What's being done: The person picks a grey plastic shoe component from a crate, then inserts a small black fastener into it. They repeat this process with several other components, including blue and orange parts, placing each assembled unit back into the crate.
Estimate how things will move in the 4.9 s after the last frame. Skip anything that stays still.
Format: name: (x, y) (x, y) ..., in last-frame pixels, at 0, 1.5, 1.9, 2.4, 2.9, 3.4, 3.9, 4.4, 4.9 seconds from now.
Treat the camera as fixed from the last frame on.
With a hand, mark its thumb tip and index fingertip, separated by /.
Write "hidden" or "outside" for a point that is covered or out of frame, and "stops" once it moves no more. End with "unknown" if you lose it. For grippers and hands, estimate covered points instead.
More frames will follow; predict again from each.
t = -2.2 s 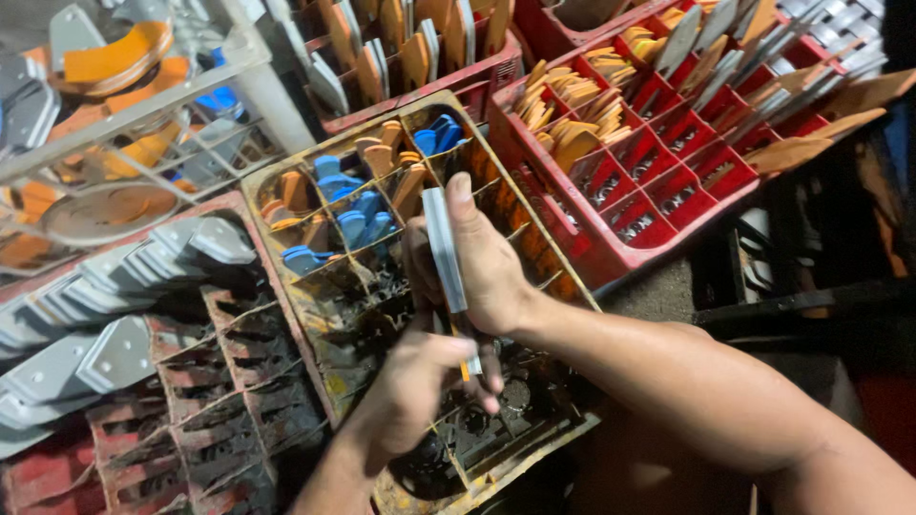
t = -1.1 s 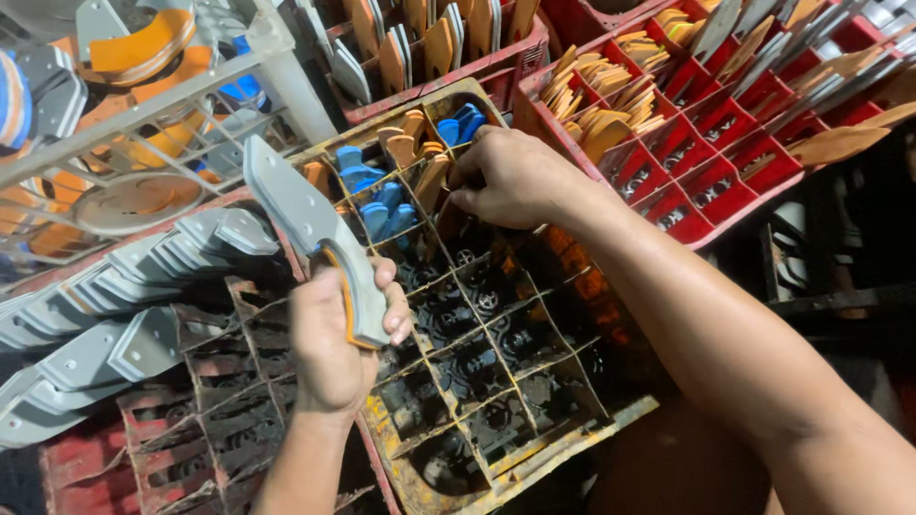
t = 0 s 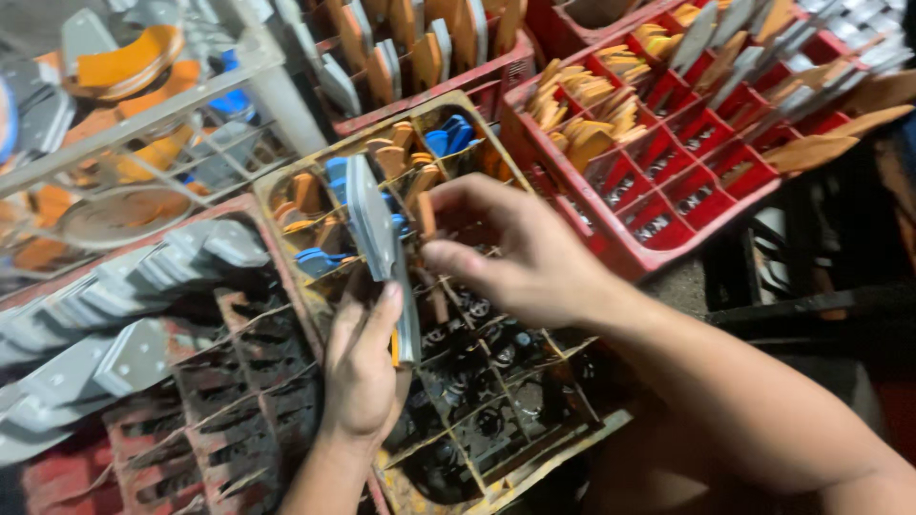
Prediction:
grey shoe component stack with orange side piece: (382, 250) (368, 251) (373, 255) (383, 270) (371, 242) (393, 248) (394, 228) (378, 224) (474, 250)
curved orange piece: (428, 236) (424, 307) (418, 307) (432, 330) (420, 310) (433, 279) (437, 267) (405, 305) (481, 339)
left hand: (392, 288)/(404, 255) (411, 314)/(420, 282) (413, 316)/(419, 285) (422, 341)/(433, 286) (421, 330)/(426, 311) (456, 359)/(423, 299) (444, 354)/(423, 327) (437, 324)/(384, 305) (492, 360)/(460, 393)
right hand: (424, 262)/(416, 220) (410, 286)/(406, 247) (410, 291)/(403, 250) (422, 300)/(406, 277) (405, 286)/(427, 265) (409, 299)/(444, 280) (408, 290)/(446, 274) (406, 271)/(417, 246) (535, 151)/(480, 240)

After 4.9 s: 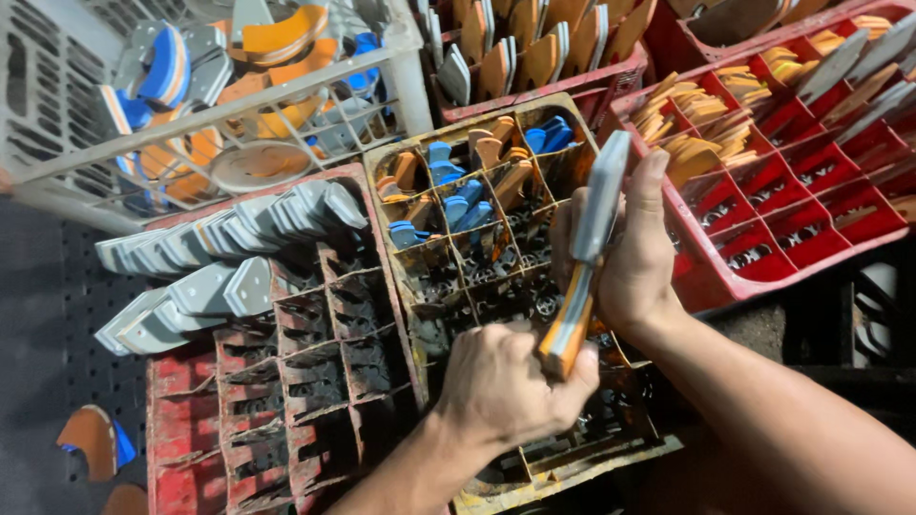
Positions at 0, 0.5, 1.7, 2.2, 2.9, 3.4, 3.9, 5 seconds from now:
grey shoe component stack with orange side piece: (587, 246) (600, 261) (546, 349) (211, 50) (193, 56) stops
curved orange piece: (577, 332) (585, 355) (550, 413) hidden hidden hidden hidden hidden
grey shoe component stack: (249, 286) (249, 286) (249, 286) (249, 286) (249, 286) (444, 398) (397, 204) (440, 229)
curved orange piece: hidden hidden hidden hidden hidden hidden (511, 177) (494, 242)
left hand: (582, 354)/(541, 381) (596, 350)/(555, 369) (508, 298)/(549, 323) outside/(212, 18) (242, 334)/(221, 293) (463, 455)/(413, 358) (433, 235)/(438, 212) (456, 268)/(474, 252)
right hand: (676, 159)/(592, 238) (673, 184)/(592, 255) (567, 293)/(534, 314) (540, 181)/(528, 208) (515, 219)/(533, 228) (450, 430)/(426, 319) (531, 180)/(524, 154) (507, 230)/(513, 194)

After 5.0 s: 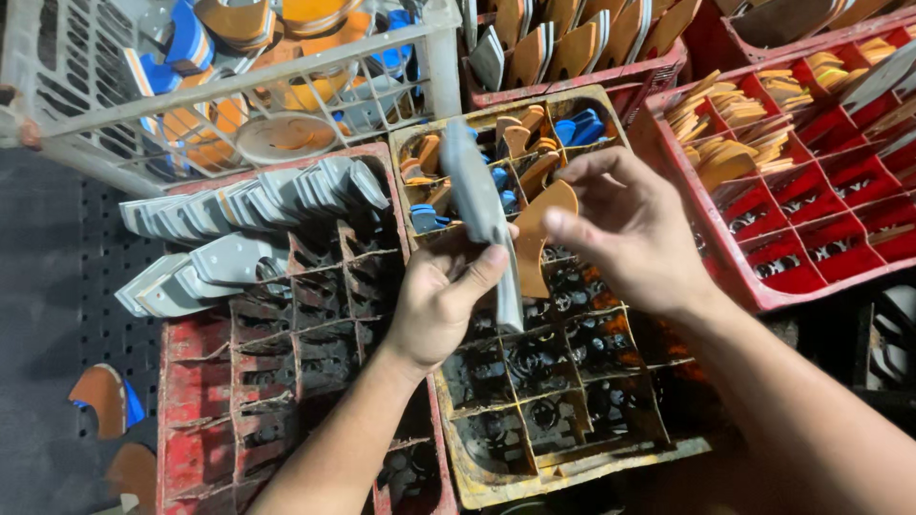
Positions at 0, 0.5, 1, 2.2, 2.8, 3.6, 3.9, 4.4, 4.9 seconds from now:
grey shoe component stack: (484, 215) (491, 217) (492, 221) (494, 218) (492, 216) (503, 252) (513, 195) (553, 206) (539, 207)
curved orange piece: (541, 232) (524, 268) (522, 281) (523, 275) (521, 280) (531, 310) (538, 270) stops
left hand: (497, 256)/(515, 241) (504, 257)/(514, 243) (508, 259)/(523, 244) (520, 278)/(530, 246) (519, 278)/(535, 251) (526, 312)/(531, 286) (534, 281)/(532, 275) (545, 340)/(537, 330) (548, 345)/(520, 320)
right hand: (556, 221)/(563, 183) (528, 257)/(523, 216) (522, 263)/(517, 230) (522, 253)/(520, 219) (519, 261)/(522, 227) (540, 273)/(521, 261) (541, 232)/(550, 236) (559, 248)/(576, 247) (550, 254)/(573, 256)

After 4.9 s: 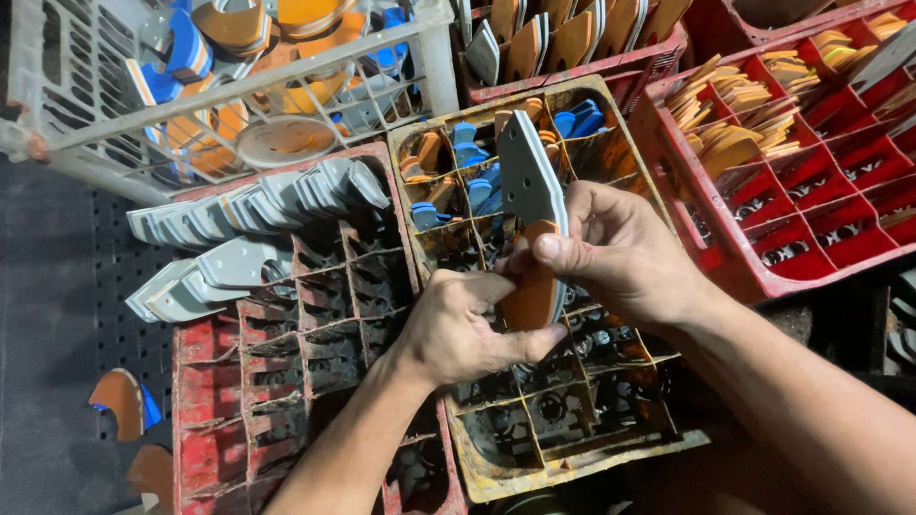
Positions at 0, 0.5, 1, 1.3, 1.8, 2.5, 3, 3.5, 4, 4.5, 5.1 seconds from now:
grey shoe component stack: (535, 200) (519, 191) (546, 179) (583, 138) (752, 66) (711, 74) (613, 147) (644, 142) (634, 145) (628, 148) (625, 150)
curved orange piece: (533, 266) (530, 268) (545, 259) (579, 215) hidden hidden hidden hidden hidden hidden hidden
curved orange piece: hidden hidden hidden hidden hidden (550, 160) (558, 231) (561, 209) (564, 207) (566, 208) (562, 222)
left hand: (549, 340)/(521, 315) (549, 304)/(502, 278) (548, 294)/(526, 312) (572, 300)/(517, 275) (554, 155)/(550, 146) (548, 149)/(541, 141) (562, 189)/(548, 177) (581, 234)/(561, 176) (579, 235)/(560, 188) (578, 233)/(561, 188) (612, 266)/(567, 194)
right hand: (547, 247)/(571, 249) (548, 237)/(538, 220) (555, 222)/(547, 204) (582, 183)/(576, 163) (737, 77)/(720, 51) (673, 114)/(654, 87) (577, 207)/(559, 186) (582, 190)/(567, 159) (581, 198)/(561, 174) (577, 201)/(565, 187) (578, 198)/(575, 182)

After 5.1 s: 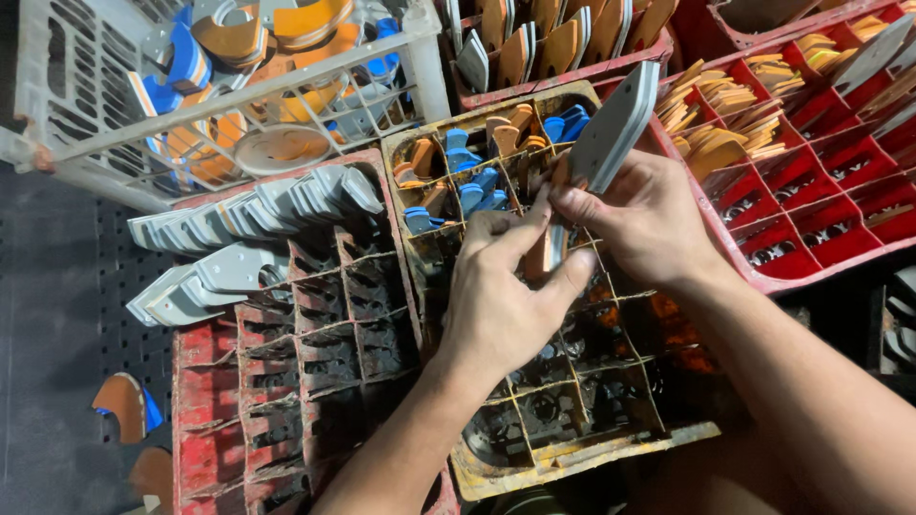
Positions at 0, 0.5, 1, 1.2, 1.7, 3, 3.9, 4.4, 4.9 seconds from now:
grey shoe component stack: (604, 150) (565, 167) (589, 151) (592, 153) (586, 153) (576, 134) (658, 119) (582, 226) (598, 290)
curved orange piece: hidden hidden hidden hidden hidden (558, 210) hidden hidden (592, 349)
curved orange piece: (545, 222) (536, 231) (555, 205) (554, 203) (553, 206) hidden (592, 209) (554, 283) (574, 312)
left hand: (593, 264)/(548, 195) (550, 252)/(520, 186) (573, 241)/(554, 236) (568, 242)/(554, 232) (566, 244)/(549, 239) (528, 242)/(491, 187) (614, 279)/(579, 198) (549, 239)/(584, 274) (575, 260)/(608, 298)
right hand: (561, 198)/(558, 183) (546, 205)/(546, 176) (565, 208)/(558, 198) (559, 210)/(554, 198) (555, 212)/(549, 200) (564, 189)/(559, 153) (596, 170)/(583, 149) (561, 278)/(547, 213) (670, 163)/(589, 257)

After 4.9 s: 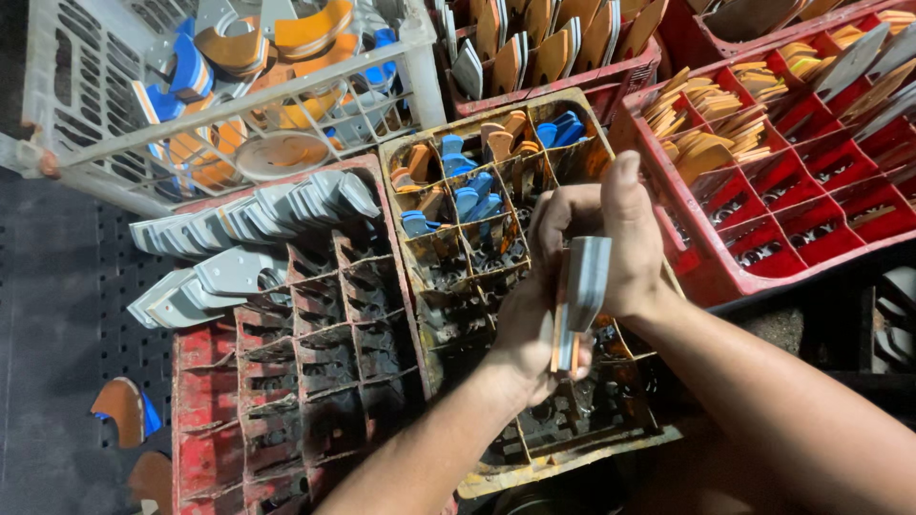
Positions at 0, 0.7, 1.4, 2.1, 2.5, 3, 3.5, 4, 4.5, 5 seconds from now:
grey shoe component stack: (581, 293) (567, 249) (235, 38) hidden hidden hidden hidden hidden hidden hidden
curved orange piece: (558, 315) (532, 286) (238, 39) hidden hidden hidden hidden hidden hidden hidden
grey shoe component stack: (238, 272) (238, 272) (238, 272) (238, 272) (253, 285) (225, 339) (493, 272) (418, 240) (417, 228) (442, 237)
left hand: (561, 263)/(594, 301) (500, 218)/(544, 217) (193, 3)/(158, 4) (242, 299)/(206, 260) (282, 308)/(217, 281) (246, 368)/(243, 405) (488, 324)/(500, 299) (464, 263)/(469, 249) (466, 268)/(473, 255) (475, 283)/(483, 273)
right hand: (644, 169)/(572, 261) (629, 126)/(546, 208) (537, 182)/(562, 215) (517, 221)/(554, 233) (508, 264)/(530, 251) (478, 338)/(465, 238) (482, 310)/(471, 222) (683, 392)/(673, 382) (695, 419)/(686, 410) (715, 403)/(704, 399)

